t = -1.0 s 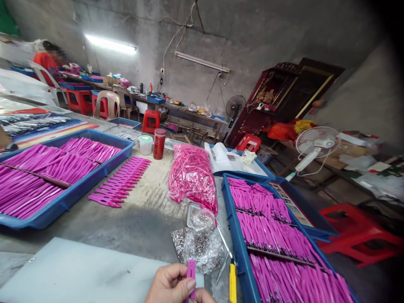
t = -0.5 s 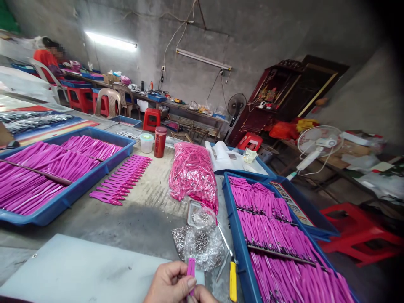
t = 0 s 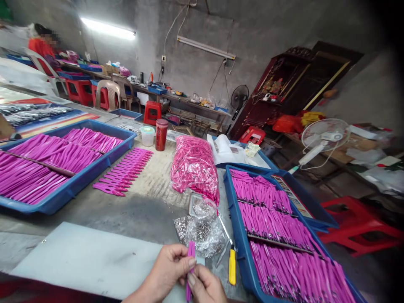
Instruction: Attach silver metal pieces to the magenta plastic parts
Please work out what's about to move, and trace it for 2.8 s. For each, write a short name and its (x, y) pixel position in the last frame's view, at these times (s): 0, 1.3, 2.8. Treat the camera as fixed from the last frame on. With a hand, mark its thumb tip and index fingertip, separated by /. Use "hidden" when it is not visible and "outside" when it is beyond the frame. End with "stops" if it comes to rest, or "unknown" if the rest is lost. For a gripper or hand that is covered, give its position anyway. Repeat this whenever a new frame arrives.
magenta plastic strip: (191, 270) (193, 238) (190, 244)
left hand: (199, 260)/(190, 268) (198, 242)/(194, 254) (198, 236)/(190, 245)
right hand: (189, 276)/(182, 289) (190, 249)/(184, 256) (189, 246)/(187, 260)

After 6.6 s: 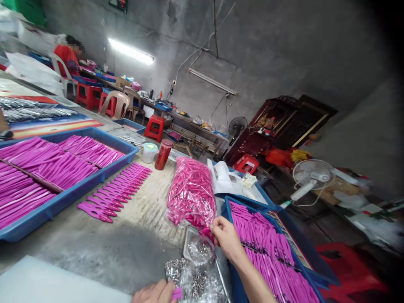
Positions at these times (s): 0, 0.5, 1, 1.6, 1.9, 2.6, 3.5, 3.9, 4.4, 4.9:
magenta plastic strip: hidden (176, 299) outside outside outside outside outside outside outside outside
glossy dark pink pointed tip: (208, 230) (201, 288) outside outside outside outside outside outside outside outside
right hand: (211, 224)/(214, 229) (207, 278)/(205, 285) (204, 300)/outside outside outside outside outside outside outside (209, 294)/(201, 293)

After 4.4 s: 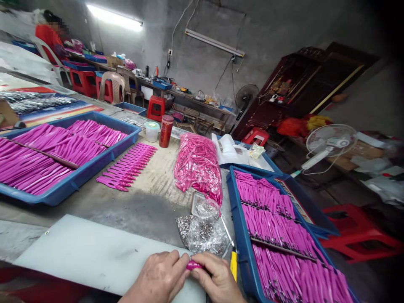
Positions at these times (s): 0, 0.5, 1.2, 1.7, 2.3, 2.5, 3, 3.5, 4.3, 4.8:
magenta plastic strip: (188, 266) (184, 254) (185, 255) (185, 256) (185, 256) (184, 256) (185, 256) hidden hidden hidden
glossy dark pink pointed tip: (194, 265) (191, 254) (192, 255) (191, 256) (191, 256) (191, 256) (192, 256) (189, 256) stops
left hand: (189, 268)/(188, 266) (184, 256)/(183, 258) (184, 254)/(183, 258) (183, 256)/(183, 260) (184, 256)/(182, 261) (183, 256)/(182, 261) (182, 256)/(182, 261) (183, 258)/(182, 262) stops
right hand: (192, 269)/(187, 268) (213, 237)/(207, 237) (207, 229)/(203, 235) (207, 229)/(203, 234) (207, 228)/(203, 233) (206, 227)/(203, 233) (208, 228)/(203, 233) (196, 247)/(194, 259) (191, 251)/(189, 262) (195, 252)/(192, 263)

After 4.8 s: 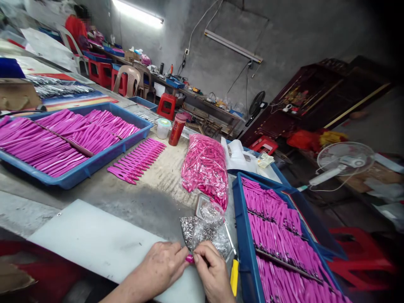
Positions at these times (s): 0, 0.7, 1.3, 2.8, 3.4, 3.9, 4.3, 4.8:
right hand: (197, 254)/(194, 264) (197, 256)/(194, 266) (203, 251)/(197, 255) (203, 252)/(201, 265) (198, 260)/(195, 270) (198, 260)/(195, 270) (197, 259)/(195, 270) (196, 252)/(194, 261)

